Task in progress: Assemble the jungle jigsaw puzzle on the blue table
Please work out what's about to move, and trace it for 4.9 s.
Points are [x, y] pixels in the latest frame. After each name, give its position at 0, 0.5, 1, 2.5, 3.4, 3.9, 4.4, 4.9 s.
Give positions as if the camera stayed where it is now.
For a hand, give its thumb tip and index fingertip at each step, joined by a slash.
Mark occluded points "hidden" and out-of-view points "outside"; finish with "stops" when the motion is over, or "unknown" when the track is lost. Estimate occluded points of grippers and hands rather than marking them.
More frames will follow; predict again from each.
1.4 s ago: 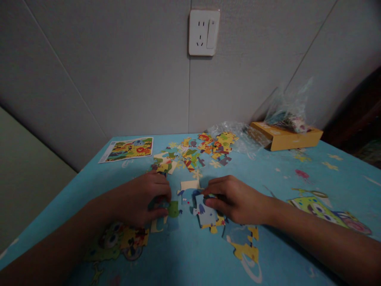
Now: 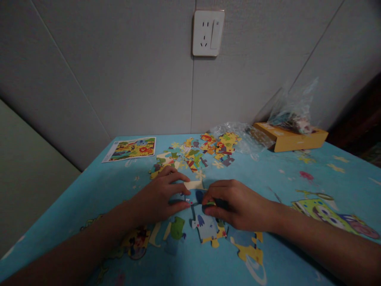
cream and blue elephant-head puzzle piece: [193, 192] [195, 189] [196, 188] [198, 193] [200, 186] stops
cream, teal and red puzzle piece: [231, 207] [231, 207] [234, 198] [180, 185] [179, 192] stops
left hand: [188, 203]/[189, 198] [187, 196]/[188, 192] [186, 200]/[190, 198] [175, 177]/[180, 171] [178, 203]/[187, 185] [181, 203]/[191, 193] stops
right hand: [206, 213]/[202, 210] [230, 177]/[230, 176] [238, 203]/[230, 188] [203, 210]/[193, 185] [207, 196]/[203, 179] [204, 204]/[193, 190] stops

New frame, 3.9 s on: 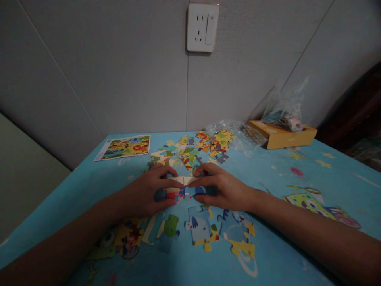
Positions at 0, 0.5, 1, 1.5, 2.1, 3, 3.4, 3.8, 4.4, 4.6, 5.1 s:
blue and yellow elephant-body puzzle piece: [238, 233] [238, 233] [238, 233] [238, 233] [238, 233] [238, 233] [238, 233] [238, 233] [238, 231] [226, 221] [226, 216]
left hand: [175, 200]/[185, 190] [173, 200]/[184, 189] [173, 200]/[185, 189] [173, 200]/[184, 189] [172, 199]/[184, 192] [173, 200]/[183, 191] [173, 199]/[183, 191] [172, 198]/[183, 192] [175, 197]/[185, 191] [174, 197]/[184, 191] [182, 231]/[193, 212]
right hand: [198, 201]/[187, 188] [199, 197]/[187, 185] [200, 198]/[185, 187] [199, 198]/[185, 188] [200, 198]/[187, 188] [213, 252]/[202, 209] [214, 244]/[207, 205] [213, 244]/[207, 204] [238, 252]/[229, 209] [234, 240]/[230, 218] [237, 237]/[214, 201]

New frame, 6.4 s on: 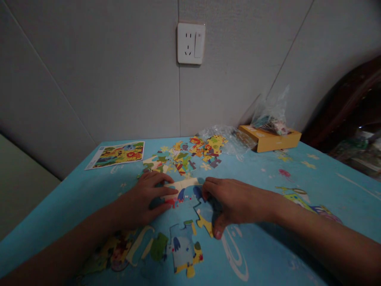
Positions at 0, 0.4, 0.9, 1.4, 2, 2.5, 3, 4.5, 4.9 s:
cream and blue elephant-head puzzle piece: [190, 189] [188, 192] [190, 192] [189, 192] [190, 192] [193, 192] [191, 191] [184, 188] [180, 188]
baby elephant puzzle piece: [185, 248] [185, 248] [185, 248] [185, 248] [185, 248] [185, 248] [185, 248] [208, 256] [218, 227]
cream, teal and red puzzle piece: [171, 195] [173, 200] [174, 196] [173, 195] [174, 196] [175, 195] [173, 194] [169, 193] [165, 190]
blue and yellow elephant-body puzzle piece: [206, 216] [198, 212] [198, 215] [198, 217] [197, 217] [201, 218] [198, 218] [185, 212] [182, 212]
left hand: [169, 202]/[179, 197] [170, 207]/[182, 200] [172, 204]/[181, 197] [172, 204]/[181, 197] [172, 203]/[181, 197] [172, 212]/[184, 206] [168, 210]/[183, 210] [167, 204]/[170, 207] [167, 203]/[168, 204]
right hand: [210, 239]/[204, 201] [200, 236]/[197, 194] [200, 237]/[196, 200] [200, 240]/[195, 206] [197, 240]/[198, 207] [210, 177]/[206, 181] [205, 187]/[203, 187] [226, 273]/[196, 246] [234, 243]/[202, 212]

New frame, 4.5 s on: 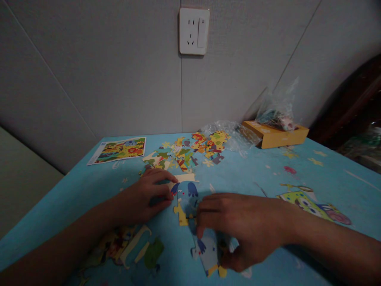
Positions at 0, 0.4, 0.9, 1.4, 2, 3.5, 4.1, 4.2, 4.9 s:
baby elephant puzzle piece: [211, 253] [220, 223] [219, 217] [210, 204] [208, 209] [208, 212] [205, 220] [208, 217] [208, 217]
cream, teal and red puzzle piece: [170, 188] [167, 186] [166, 186] [165, 186] [161, 189] stops
blue and yellow elephant-body puzzle piece: [187, 208] [184, 208] [184, 209] [184, 209] [184, 210] [184, 216] stops
left hand: [169, 200]/[172, 202] [168, 199]/[170, 199] [168, 201]/[179, 201] [164, 197]/[182, 190] [162, 198]/[174, 187] [128, 143]/[139, 138] [133, 173]/[133, 181] [145, 194]/[147, 200] [149, 244]/[152, 220]
right hand: [229, 270]/[198, 242] [236, 240]/[205, 208] [236, 234]/[210, 211] [225, 218]/[201, 193] [223, 219]/[196, 208] [208, 214]/[196, 211] [200, 228]/[199, 215] [197, 198]/[205, 202] [206, 174]/[217, 185]

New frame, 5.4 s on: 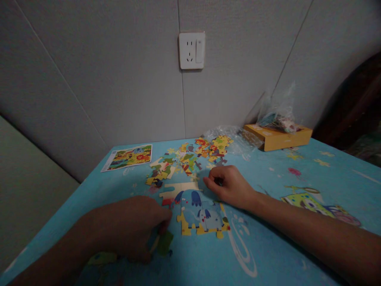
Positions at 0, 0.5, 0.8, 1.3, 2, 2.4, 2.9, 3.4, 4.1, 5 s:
cream and blue elephant-head puzzle piece: [190, 193] [190, 193] [190, 193] [190, 193] [191, 185] [191, 186] [190, 190] stops
baby elephant puzzle piece: [213, 219] [213, 219] [213, 219] [214, 213] [215, 205] [214, 206] [214, 216] stops
cream, teal and red puzzle piece: [170, 194] [170, 194] [170, 194] hidden hidden hidden [174, 187] [172, 189] [168, 194] [168, 194]
blue and yellow elephant-body puzzle piece: [191, 218] [191, 218] [191, 218] [193, 213] [196, 207] [195, 208] [192, 215] stops
green bush and cream puzzle piece: [158, 240] [162, 240] [167, 236] [195, 209] [205, 177] [206, 175] [207, 188] [211, 190] [204, 185] [204, 185]
yellow and red monkey puzzle piece: [131, 239] [131, 239] [131, 239] [131, 239] [131, 239] [131, 239] [131, 239] [131, 239] [131, 239] [140, 232]
left hand: [144, 260]/[161, 237] [146, 250]/[162, 240] [154, 249]/[168, 232] [190, 209]/[192, 205] [194, 223]/[197, 196] [188, 221]/[199, 194] [184, 232]/[197, 202] [188, 233]/[203, 197] [152, 169]/[154, 172] [150, 221]/[153, 213]
right hand: [206, 179]/[216, 190] [205, 178]/[216, 188] [201, 186]/[212, 195] [198, 223]/[201, 225] [207, 179]/[204, 172] [210, 182]/[203, 160] [209, 195]/[204, 187] [210, 185]/[205, 183] [209, 192]/[209, 197] [209, 193]/[210, 195]

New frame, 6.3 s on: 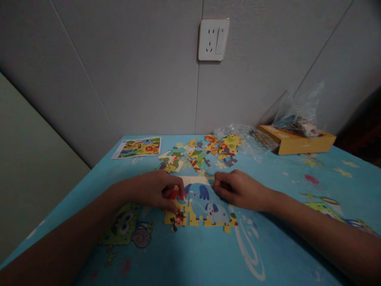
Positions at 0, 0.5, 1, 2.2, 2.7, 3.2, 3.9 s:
cream, teal and red puzzle piece: [178, 187] [178, 187] [178, 187] [178, 185] [176, 187] [180, 179] [180, 179]
left hand: [178, 216]/[181, 199] [174, 232]/[176, 200] [175, 232]/[172, 202] [156, 149]/[152, 157] [177, 171]/[180, 171] [186, 202]/[175, 207] [185, 216]/[204, 211]
right hand: [217, 190]/[217, 192] [217, 190]/[218, 193] [217, 191]/[218, 193] [196, 240]/[173, 211] [196, 233]/[180, 212] [210, 203]/[220, 210] [207, 208]/[225, 215]

